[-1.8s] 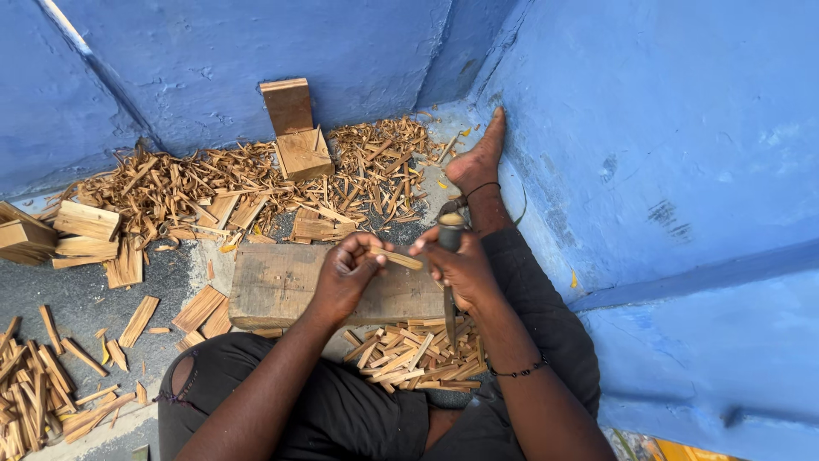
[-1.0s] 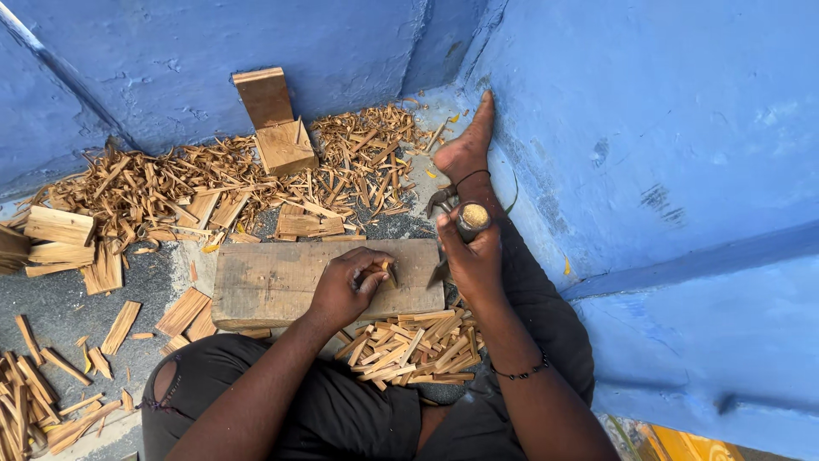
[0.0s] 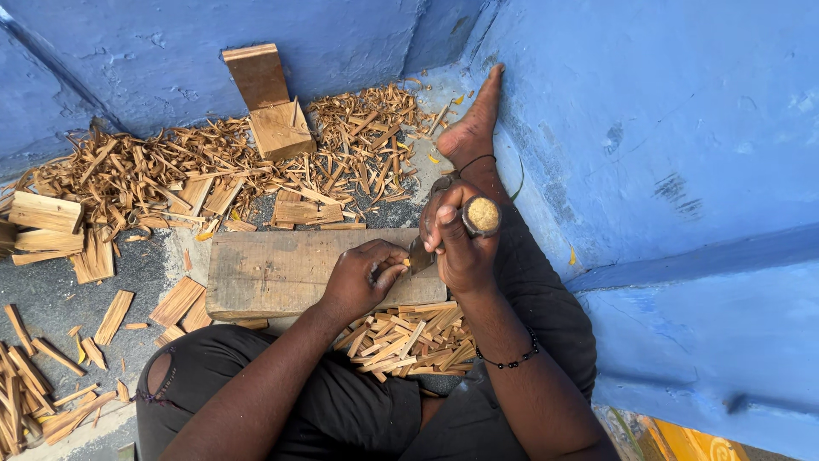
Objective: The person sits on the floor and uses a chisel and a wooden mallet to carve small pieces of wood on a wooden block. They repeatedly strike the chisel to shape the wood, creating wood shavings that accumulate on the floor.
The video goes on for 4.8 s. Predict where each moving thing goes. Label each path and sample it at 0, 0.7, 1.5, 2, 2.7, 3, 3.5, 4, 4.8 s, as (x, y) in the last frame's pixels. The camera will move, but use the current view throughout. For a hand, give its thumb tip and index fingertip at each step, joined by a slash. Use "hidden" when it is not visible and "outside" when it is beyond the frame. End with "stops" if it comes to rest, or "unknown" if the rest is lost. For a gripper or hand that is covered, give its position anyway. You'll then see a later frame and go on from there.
narrow wooden stick: (406, 264) (406, 264) (406, 264) (404, 260) (401, 261) (389, 264) (398, 277) (389, 258) (408, 264)
left hand: (405, 272)/(402, 257) (406, 271)/(405, 262) (407, 273)/(405, 261) (404, 267)/(403, 257) (397, 268)/(396, 256) (382, 256)/(382, 242) (390, 288)/(401, 269) (387, 256)/(393, 250) (407, 268)/(408, 257)
right hand: (445, 210)/(444, 225) (448, 200)/(445, 217) (444, 202)/(444, 219) (436, 211)/(441, 227) (434, 212)/(440, 226) (443, 213)/(448, 230) (434, 200)/(443, 205) (423, 206)/(431, 213) (445, 214)/(456, 219)

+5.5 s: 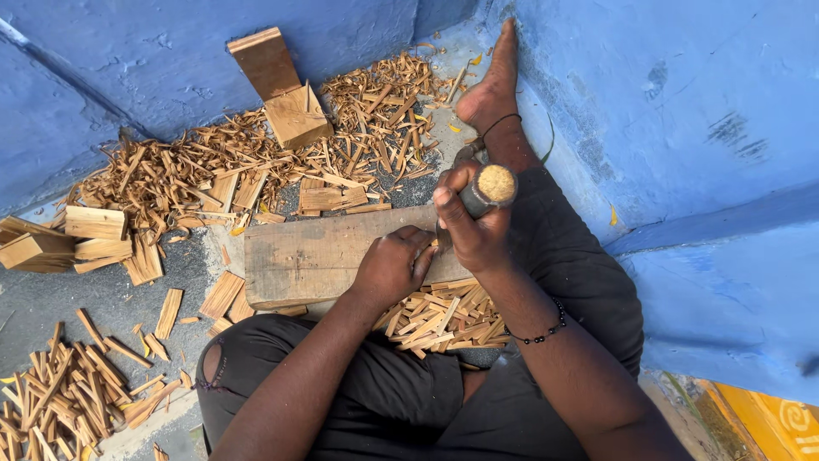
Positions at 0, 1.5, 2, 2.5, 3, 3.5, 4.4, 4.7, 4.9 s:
chisel with dark wrapped handle: (473, 202) (469, 210) (491, 216) (481, 214) (468, 205) (460, 202) (481, 201) (489, 184) (487, 192)
narrow wooden stick: (434, 243) (431, 244) (434, 242) (432, 235) (430, 240) (429, 243) (421, 243) (410, 234) (412, 236)
left hand: (432, 253)/(432, 238) (424, 254)/(426, 241) (422, 256)/(427, 237) (418, 253)/(425, 234) (410, 255)/(419, 240) (410, 256)/(419, 239) (411, 249)/(422, 234) (405, 231)/(413, 227) (407, 235)/(411, 228)
right hand: (437, 193)/(451, 202) (432, 206)/(449, 204) (455, 206)/(468, 211) (441, 203)/(455, 199) (433, 199)/(448, 200) (426, 192)/(439, 191) (458, 184)/(470, 185) (476, 157)/(482, 168) (472, 164)/(478, 175)

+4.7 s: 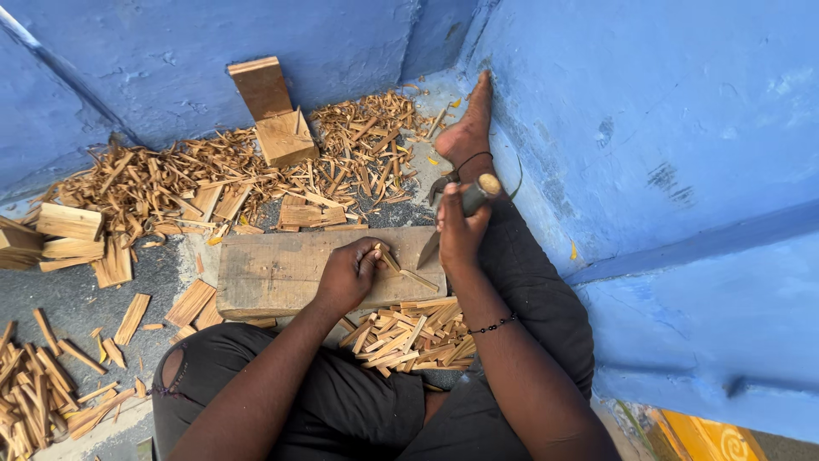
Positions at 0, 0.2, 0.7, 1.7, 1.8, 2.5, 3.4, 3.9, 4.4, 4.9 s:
chisel with dark wrapped handle: (461, 214) (458, 221) (436, 228) (484, 215) (488, 212) (475, 220) (445, 217) (447, 218) (451, 215) (447, 221)
narrow wooden stick: (385, 256) (387, 258) (391, 261) hidden hidden (380, 251) (406, 267) stops
left hand: (381, 252)/(389, 249) (382, 256)/(387, 251) (389, 266)/(393, 256) (381, 257)/(387, 248) (358, 239)/(362, 222) (382, 257)/(383, 246) (405, 275)/(405, 264) stops
right hand: (450, 189)/(455, 199) (445, 195)/(451, 205) (418, 212)/(425, 216) (479, 184)/(479, 203) (481, 184)/(481, 203) (461, 196)/(470, 201) (421, 206)/(428, 214) (426, 206)/(430, 213) (433, 203)/(434, 211) (422, 208)/(429, 212)

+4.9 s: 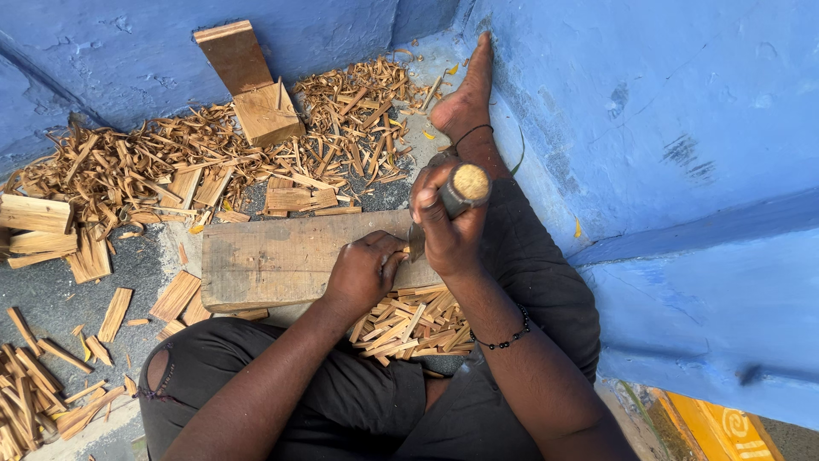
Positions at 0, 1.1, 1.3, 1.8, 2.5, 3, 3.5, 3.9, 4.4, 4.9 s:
chisel with dark wrapped handle: (449, 204) (445, 209) (445, 207) (452, 223) (435, 229) (457, 211) (456, 210) (455, 214) (452, 215) (444, 217)
right hand: (422, 191)/(429, 194) (415, 196)/(425, 201) (413, 197)/(425, 201) (427, 213)/(437, 217) (405, 219)/(418, 220) (430, 193)/(440, 199) (430, 193)/(439, 199) (432, 197)/(442, 203) (421, 201)/(431, 203) (420, 200)/(429, 204)

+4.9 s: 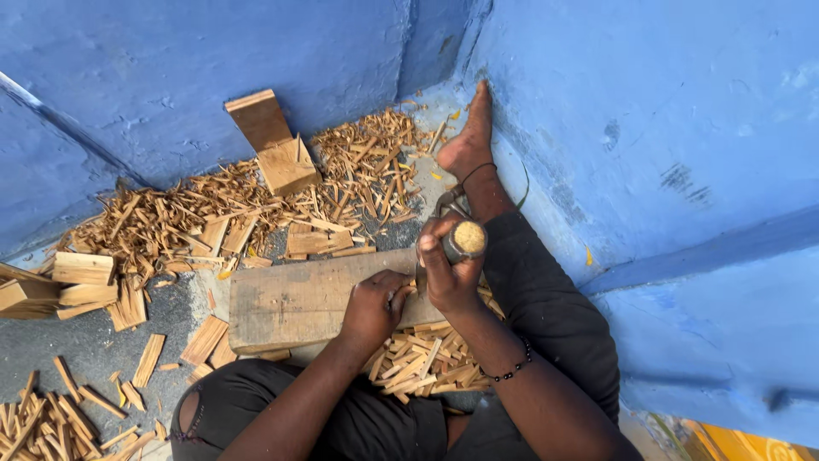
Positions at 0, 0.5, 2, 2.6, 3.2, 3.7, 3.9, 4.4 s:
chisel with dark wrapped handle: (449, 251) (441, 251) (466, 237) (452, 228) (449, 228) (451, 226) (452, 230) (435, 230)
narrow wooden stick: (412, 286) (409, 285) (418, 329) hidden hidden hidden hidden hidden
flat striped wooden slat: (205, 339) (205, 339) (205, 339) hidden hidden (214, 286) stops
left hand: (408, 291)/(408, 280) (406, 290)/(405, 280) (409, 334)/(411, 309) (199, 309)/(180, 308) (216, 334)/(192, 302) (223, 298)/(189, 295) (234, 288)/(189, 274) (230, 290)/(205, 273)
right hand: (425, 236)/(434, 239) (416, 242)/(428, 245) (463, 203)/(468, 215) (440, 196)/(449, 208) (444, 194)/(453, 202) (443, 192)/(451, 202) (446, 194)/(454, 202) (414, 209)/(424, 218)

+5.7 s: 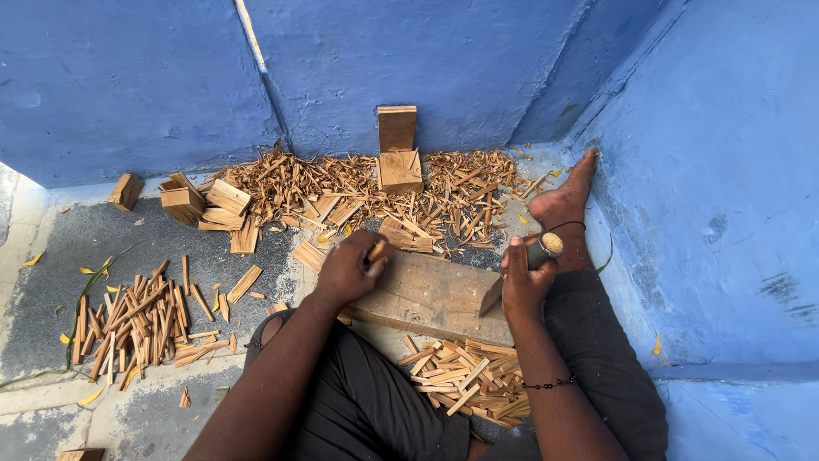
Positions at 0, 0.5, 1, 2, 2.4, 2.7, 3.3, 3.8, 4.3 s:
flat brown wooden slat: (376, 251) (385, 266) (419, 269) (475, 307) stops
left hand: (383, 261)/(385, 241) (382, 263)/(388, 247) (418, 277)/(422, 263) (470, 319)/(479, 303) (471, 319)/(478, 304) (473, 320)/(477, 305) (471, 315)/(478, 302) stops
right hand: (514, 239)/(519, 252) (511, 241)/(517, 254) (510, 246)/(518, 253) (497, 245)/(503, 253) (498, 248)/(502, 254) (496, 250)/(501, 256) (491, 254)/(501, 260) (496, 254)/(509, 262) (490, 263)/(507, 267)

